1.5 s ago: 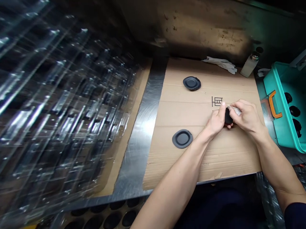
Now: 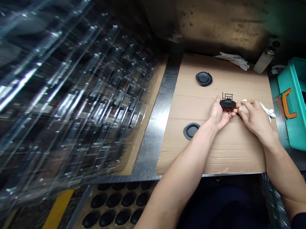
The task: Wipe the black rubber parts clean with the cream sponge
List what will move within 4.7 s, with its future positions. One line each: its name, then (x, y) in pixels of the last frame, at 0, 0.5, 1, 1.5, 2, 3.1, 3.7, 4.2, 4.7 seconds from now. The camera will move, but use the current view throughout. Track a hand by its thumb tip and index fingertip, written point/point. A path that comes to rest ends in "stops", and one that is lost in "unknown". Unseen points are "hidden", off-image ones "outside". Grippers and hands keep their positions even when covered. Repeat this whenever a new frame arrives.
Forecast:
black oval rubber part: (228, 104) (228, 103) (235, 110) (238, 113) (238, 114) (232, 107) stops
cream half-round sponge: (244, 104) (244, 104) (244, 104) (244, 104) (244, 104) (247, 107) (249, 100) (246, 106) (239, 108)
small white cloth: (269, 111) (261, 106) (248, 107) (246, 108) (246, 108) (276, 119) stops
left hand: (219, 97)/(238, 99) (217, 95)/(237, 99) (227, 92)/(243, 105) (235, 93)/(244, 111) (234, 95)/(243, 110) (224, 95)/(239, 103) (230, 100)/(239, 96) (228, 99)/(236, 98) (230, 99)/(238, 99)
right hand: (240, 110)/(241, 103) (257, 106)/(260, 101) (243, 105)/(240, 103) (241, 106)/(237, 106) (240, 107)/(238, 108) (244, 107)/(245, 100) (235, 109)/(233, 103) (240, 116)/(233, 107) (239, 113)/(235, 110)

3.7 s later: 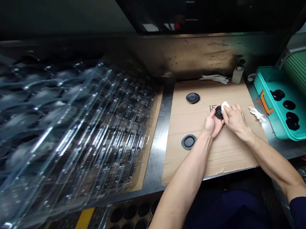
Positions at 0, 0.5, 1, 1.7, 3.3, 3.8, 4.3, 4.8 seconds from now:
black oval rubber part: (219, 113) (218, 113) (218, 113) (218, 115) (237, 222) (228, 179) (228, 170) (226, 173)
cream half-round sponge: (225, 106) (224, 112) (221, 115) (226, 111) (230, 116) stops
orange air blow gun: hidden hidden hidden hidden (293, 158) (291, 224) (255, 211) (248, 207)
left hand: (214, 109)/(220, 105) (213, 109)/(219, 107) (215, 109)/(221, 107) (226, 112)/(224, 110) outside/(241, 210) (229, 177)/(231, 174) (235, 176)/(232, 163) (229, 170)/(229, 165)
right hand: (220, 116)/(218, 112) (225, 121)/(219, 115) (224, 118)/(221, 117) (226, 115)/(225, 111) (288, 161)/(293, 156) (288, 223)/(289, 210) (254, 217)/(252, 209) (248, 212)/(249, 210)

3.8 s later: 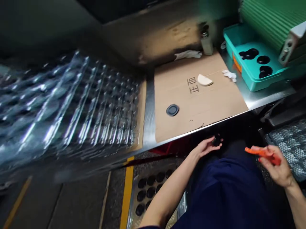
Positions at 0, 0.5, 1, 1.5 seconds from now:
black oval rubber part: (217, 140) (217, 133) (216, 136) (220, 136)
orange air blow gun: (264, 154) (238, 155) (234, 155) (235, 157)
left hand: (216, 137)/(220, 136) (222, 136)/(221, 128) (218, 133)/(218, 130) (217, 132)/(221, 133)
right hand: (261, 153)/(263, 145) (236, 158)/(237, 156) (233, 158)/(235, 157) (235, 159)/(237, 158)

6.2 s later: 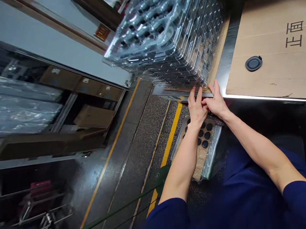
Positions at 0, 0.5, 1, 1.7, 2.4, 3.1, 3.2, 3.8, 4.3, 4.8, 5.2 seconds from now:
left hand: (204, 101)/(201, 88) (210, 101)/(201, 87) (208, 98)/(197, 83) (211, 96)/(200, 83) (209, 94)/(188, 78) (211, 94)/(190, 77) (210, 94)/(190, 77) (208, 91)/(192, 79) (210, 93)/(194, 77) (211, 95)/(191, 76) (209, 91)/(193, 77)

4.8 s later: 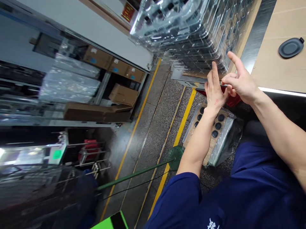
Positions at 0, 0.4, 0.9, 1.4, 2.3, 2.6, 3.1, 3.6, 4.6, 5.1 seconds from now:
left hand: (232, 86)/(214, 62) (230, 81)/(215, 63) (225, 84)/(215, 62) (224, 84)/(215, 62) (219, 69)/(203, 42) (219, 68)/(206, 41) (219, 67)/(207, 40) (218, 71)/(205, 48) (220, 86)/(215, 74) (213, 90)/(209, 71)
right hand: (222, 82)/(227, 53) (222, 87)/(217, 53) (223, 86)/(219, 53) (222, 76)/(213, 36) (225, 71)/(214, 39) (210, 64)/(200, 20) (194, 51)/outside (201, 50)/(193, 1) (216, 91)/(217, 78) (219, 88)/(215, 73)

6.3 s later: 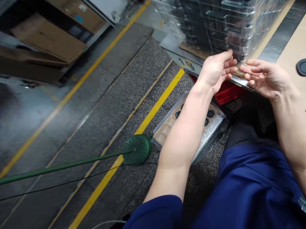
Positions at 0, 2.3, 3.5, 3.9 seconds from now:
left hand: (235, 45)/(233, 56) (237, 26)/(240, 32) (235, 33)/(241, 39) (243, 36)/(238, 51)
right hand: (249, 72)/(250, 62) (265, 50)/(271, 43) (281, 21)/(289, 16) (286, 28)/(293, 11)

